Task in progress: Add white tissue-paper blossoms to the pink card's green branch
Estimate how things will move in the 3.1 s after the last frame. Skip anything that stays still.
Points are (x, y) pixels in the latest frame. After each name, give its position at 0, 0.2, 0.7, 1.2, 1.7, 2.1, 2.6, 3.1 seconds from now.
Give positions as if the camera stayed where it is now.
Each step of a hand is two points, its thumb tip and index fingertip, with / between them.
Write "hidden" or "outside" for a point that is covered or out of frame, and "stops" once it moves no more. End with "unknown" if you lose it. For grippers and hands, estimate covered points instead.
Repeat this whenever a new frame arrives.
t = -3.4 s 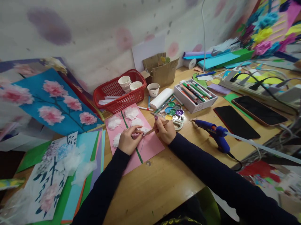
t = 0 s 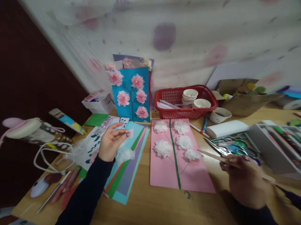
thin wooden stick: (228, 162) (220, 164) (223, 166) (221, 165) (219, 167) (218, 166) (221, 169) (220, 170)
small white tissue piece: (129, 133) (182, 157) (191, 160) (192, 158) (190, 159) (190, 160) (192, 163) (190, 162)
left hand: (127, 135)/(122, 126) (181, 159)/(174, 141) (193, 163)/(187, 148) (192, 161)/(190, 150) (193, 159)/(191, 152) (192, 158)/(190, 151) (193, 161)/(191, 151) (193, 164)/(188, 147)
right hand: (236, 156)/(233, 163) (244, 159)/(230, 167) (243, 158)/(230, 169) (245, 157)/(231, 167) (238, 157)/(224, 168) (236, 157)/(222, 167) (236, 156)/(222, 168) (236, 158)/(223, 171)

